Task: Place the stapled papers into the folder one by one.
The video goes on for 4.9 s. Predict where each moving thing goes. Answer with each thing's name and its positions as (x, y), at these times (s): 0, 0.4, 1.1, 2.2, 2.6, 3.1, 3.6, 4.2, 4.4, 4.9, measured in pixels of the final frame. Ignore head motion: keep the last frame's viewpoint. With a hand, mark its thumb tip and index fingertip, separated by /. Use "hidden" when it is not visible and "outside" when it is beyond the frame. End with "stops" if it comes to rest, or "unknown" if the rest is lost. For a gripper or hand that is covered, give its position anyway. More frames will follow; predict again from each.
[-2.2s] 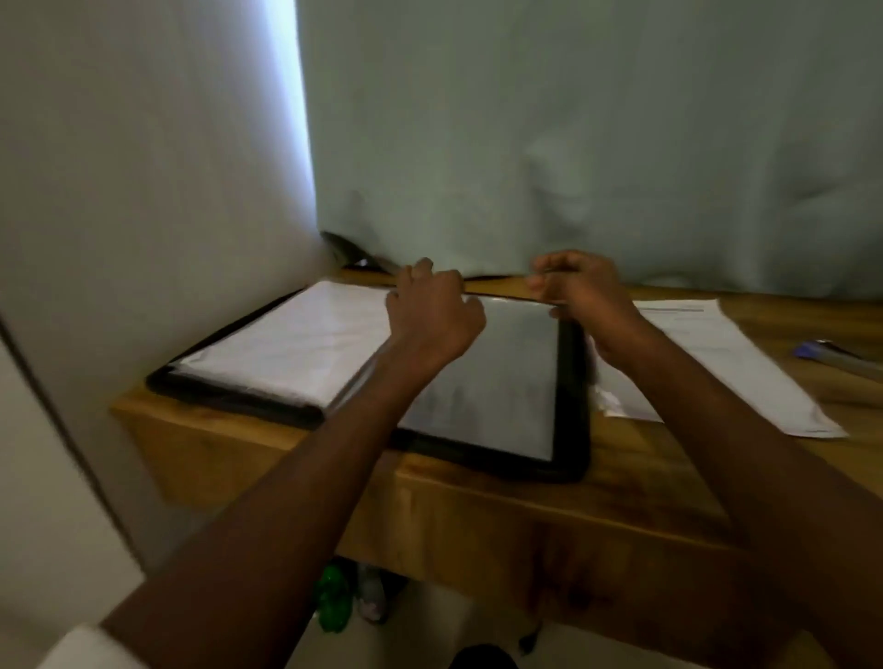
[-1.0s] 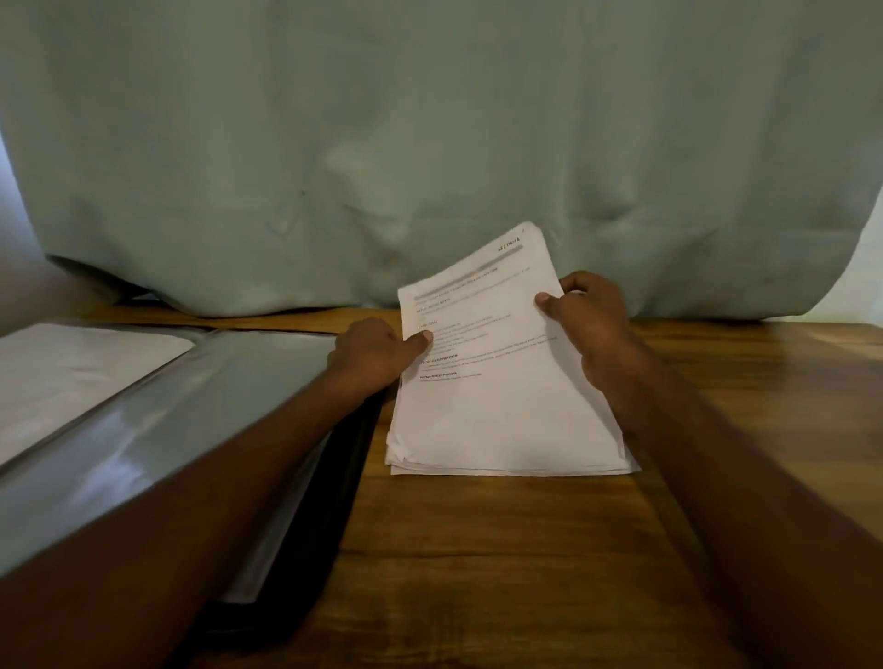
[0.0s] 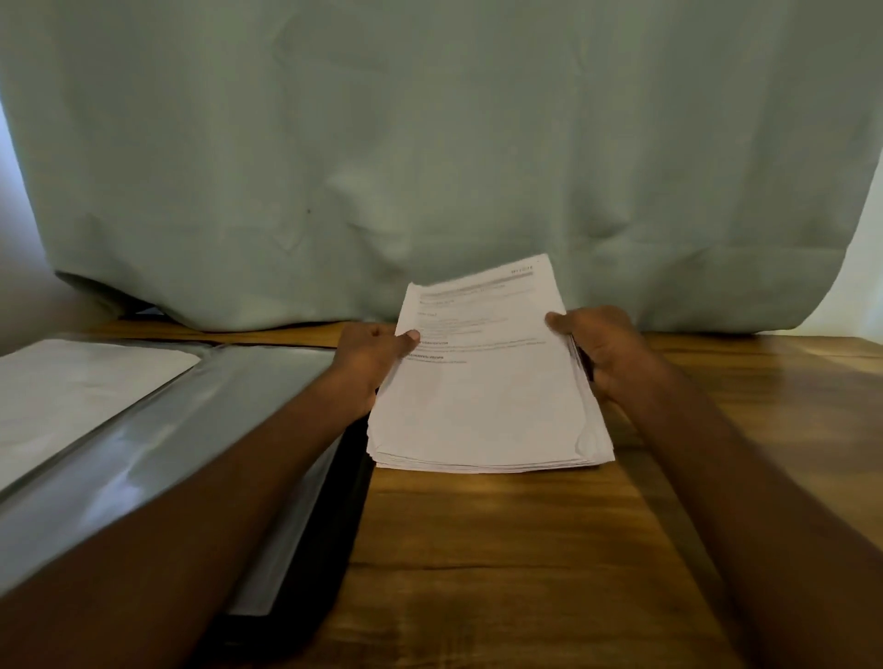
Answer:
stapled white printed papers: (486, 366) (479, 398) (471, 308) (516, 228) (466, 250) (481, 264) (513, 256) (482, 289) (484, 243) (492, 239)
left hand: (420, 340)/(406, 354) (415, 340)/(417, 347) (404, 279)/(407, 278) (442, 302)/(428, 286) (445, 331)/(423, 311) (444, 370)/(421, 361) (414, 321)/(417, 333) (425, 328)/(432, 319) (431, 315)/(427, 293) (430, 324)/(422, 296)
right hand: (544, 319)/(550, 328) (552, 366)/(564, 368) (514, 310)/(513, 307) (547, 281)/(555, 256) (513, 304)/(516, 288) (511, 329)/(524, 324) (520, 330)/(534, 321) (512, 318)/(510, 299) (521, 284)/(526, 264) (528, 276)/(526, 265)

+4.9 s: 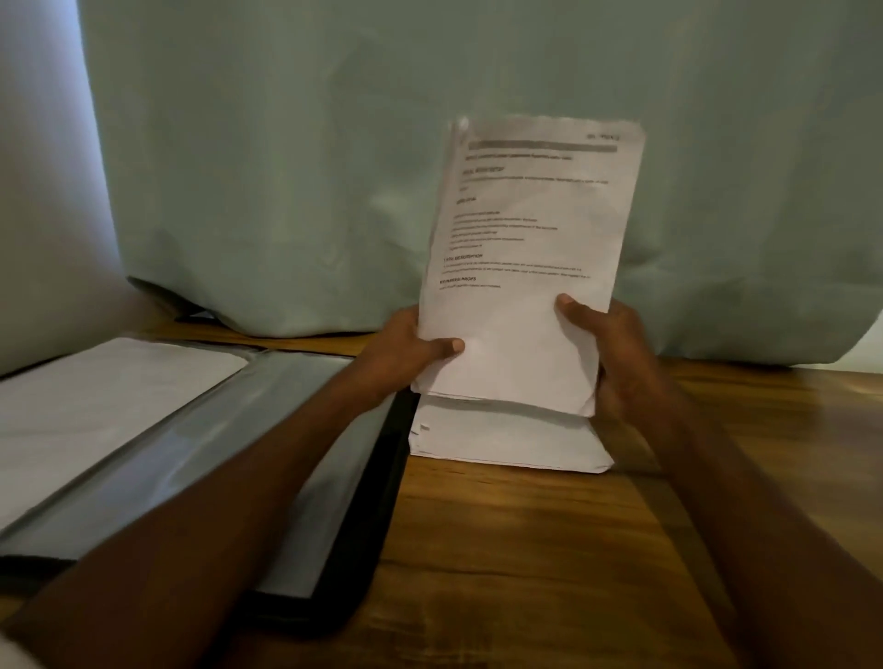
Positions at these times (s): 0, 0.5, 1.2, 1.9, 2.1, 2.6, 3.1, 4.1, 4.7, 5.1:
stapled white printed papers: (524, 269) (508, 285) (410, 234) (375, 232) (395, 231) (359, 228) (353, 275) (344, 299) (351, 309) (332, 311)
clear plastic folder sleeve: (221, 448) (221, 448) (241, 453) (232, 448) (235, 452) (235, 454) (253, 469) (243, 484) (240, 479) (232, 472)
left hand: (461, 341)/(454, 315) (329, 318)/(334, 323) (308, 357)/(307, 359) (310, 342)/(313, 342) (310, 346)/(312, 347) (301, 336)/(307, 335) (266, 347)/(283, 348) (266, 351)/(262, 352) (272, 341)/(269, 330) (292, 334)/(283, 333)
right hand: (556, 301)/(555, 290) (513, 323)/(523, 307) (398, 275)/(404, 274) (369, 292)/(374, 281) (388, 285)/(399, 275) (365, 284)/(373, 270) (378, 310)/(382, 297) (368, 333)/(370, 316) (376, 310)/(380, 304) (361, 312)/(364, 300)

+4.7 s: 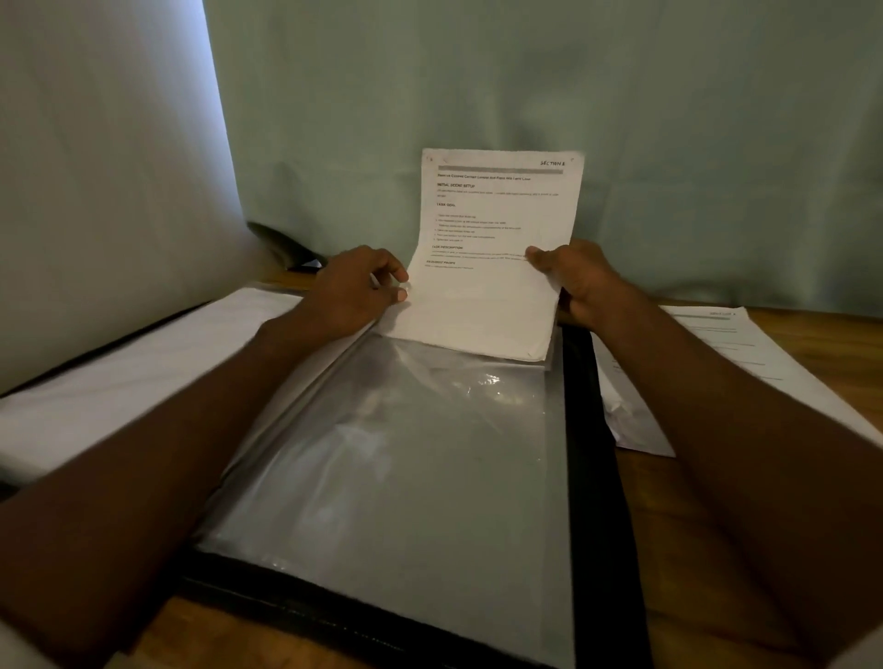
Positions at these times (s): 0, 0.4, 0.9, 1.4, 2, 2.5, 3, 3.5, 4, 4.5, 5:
stapled white printed papers: (490, 255) (470, 258) (477, 262) (468, 309) (470, 336) (464, 344) (455, 362) (425, 428) (420, 436) (417, 438) (423, 434)
clear plastic folder sleeve: (421, 469) (417, 465) (404, 461) (406, 459) (419, 456) (414, 445) (418, 451) (419, 441) (417, 449) (415, 448) (424, 448)
left hand: (406, 293)/(402, 280) (431, 285)/(421, 284) (506, 286)/(489, 281) (516, 282)/(497, 284) (519, 295)/(504, 299) (440, 316)/(435, 310) (443, 305)/(435, 304) (440, 298)/(434, 298) (436, 298)/(427, 297) (425, 312)/(410, 306) (406, 313)/(409, 308)
right hand: (523, 256)/(524, 249) (507, 259)/(506, 244) (514, 250)/(513, 239) (515, 282)/(506, 281) (530, 283)/(529, 273) (539, 291)/(531, 263) (532, 296)/(519, 288) (504, 272)/(505, 299) (487, 292)/(501, 315) (512, 320)/(517, 309) (447, 319)/(452, 322)

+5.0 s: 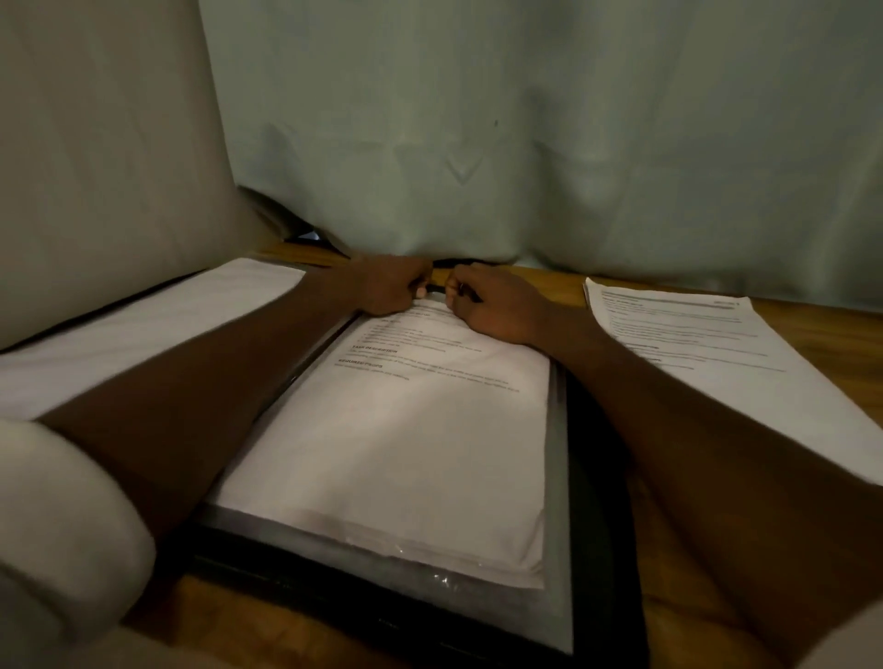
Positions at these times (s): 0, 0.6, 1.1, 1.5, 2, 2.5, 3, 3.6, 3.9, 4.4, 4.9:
stapled white printed papers: (421, 414) (427, 422) (427, 422) (410, 410) (447, 453) (172, 287) (249, 342) stops
clear plastic folder sleeve: (421, 428) (430, 431) (430, 431) (414, 421) (447, 460) (172, 294) (249, 346) stops
clear plastic folder sleeve: hidden hidden hidden hidden (431, 459) (431, 459) (431, 459) (431, 459) (431, 459) (431, 459) (456, 456)
left hand: (407, 291)/(410, 286) (418, 346)/(409, 323) (418, 378)/(414, 337) (580, 622)/(545, 477) (441, 354)/(447, 381) outside/(24, 279) outside (224, 366)/(248, 337) (429, 370)/(429, 327) (477, 331)/(446, 310) (465, 304)/(465, 267)
right hand: (449, 298)/(454, 302) (433, 336)/(446, 308) (438, 370)/(454, 332) (522, 335)/(498, 322) (591, 283)/(562, 267) (323, 344)/(298, 314) (210, 376)/(219, 345) (339, 364)/(352, 371) (419, 353)/(415, 326) (496, 336)/(525, 330) (516, 310)/(507, 275)

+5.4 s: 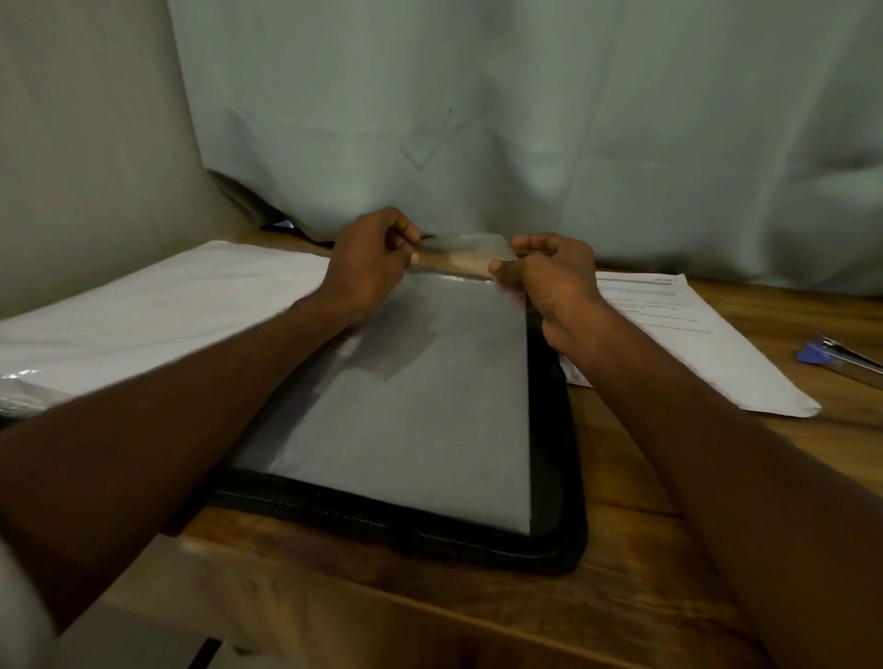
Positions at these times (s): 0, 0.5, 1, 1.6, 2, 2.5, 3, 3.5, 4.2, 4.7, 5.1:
stapled white printed papers: (676, 338) (676, 338) (652, 328) (687, 224) (684, 89) (672, 132) (617, 131) (579, 148) (524, 152) (634, 118) (591, 131)
left hand: (413, 257)/(414, 246) (430, 264)/(435, 258) (433, 274)/(448, 254) (502, 238)/(494, 228) (536, 219)/(532, 206) (491, 273)/(503, 249) (459, 203)/(468, 216) (484, 230)/(486, 210) (482, 259)/(479, 227) (414, 289)/(411, 278) (414, 277)/(413, 274)
right hand: (489, 271)/(509, 249) (604, 307)/(637, 293) (665, 321)/(698, 307) (763, 162)/(760, 139) (787, 77)/(815, 57) (623, 237)/(639, 212) (618, 212)/(639, 187) (604, 211)/(618, 185) (549, 233)/(555, 218) (564, 200)/(564, 202) (537, 194)/(529, 198)

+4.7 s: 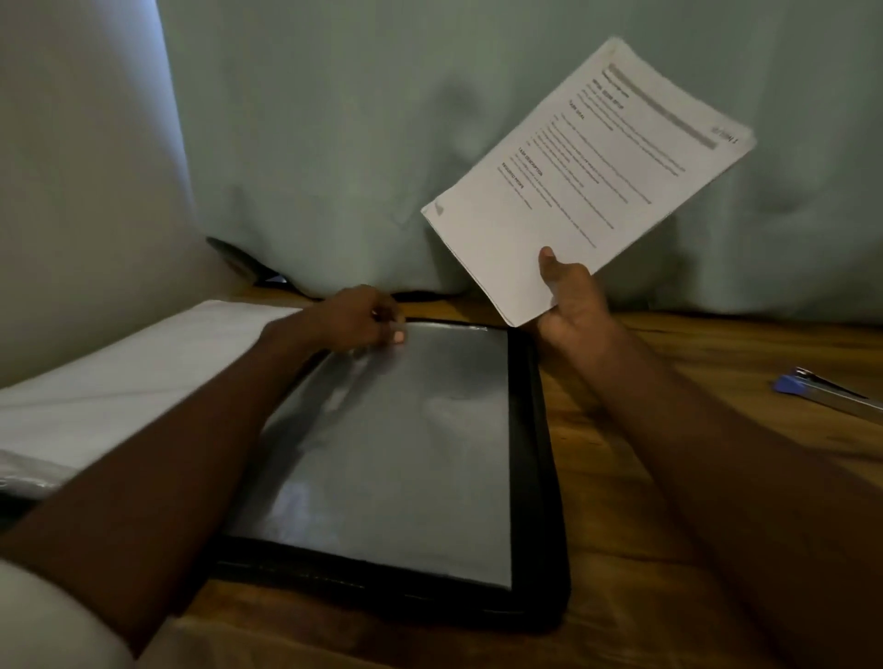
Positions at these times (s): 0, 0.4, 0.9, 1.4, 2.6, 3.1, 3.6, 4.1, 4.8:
stapled white printed papers: (586, 179) (552, 188) (537, 209) (549, 213) (508, 190) (500, 204) (497, 214) (459, 219) (457, 259)
clear plastic folder sleeve: (400, 441) (399, 447) (400, 445) (400, 445) (404, 444) (398, 444) (396, 448) (405, 446) (407, 458)
left hand: (400, 338)/(397, 327) (399, 327)/(398, 324) (411, 330)/(414, 329) (410, 295)/(407, 312) (429, 316)/(429, 292) (418, 293)/(427, 279) (435, 298)/(429, 280) (369, 307)/(387, 276) (353, 312)/(365, 295)
right hand: (535, 250)/(536, 251) (510, 245)/(504, 248) (514, 253)/(503, 261) (516, 255)/(520, 255) (478, 247)/(491, 235) (491, 264)/(497, 261) (493, 266)/(497, 256) (466, 273)/(467, 249) (486, 305)/(475, 292)

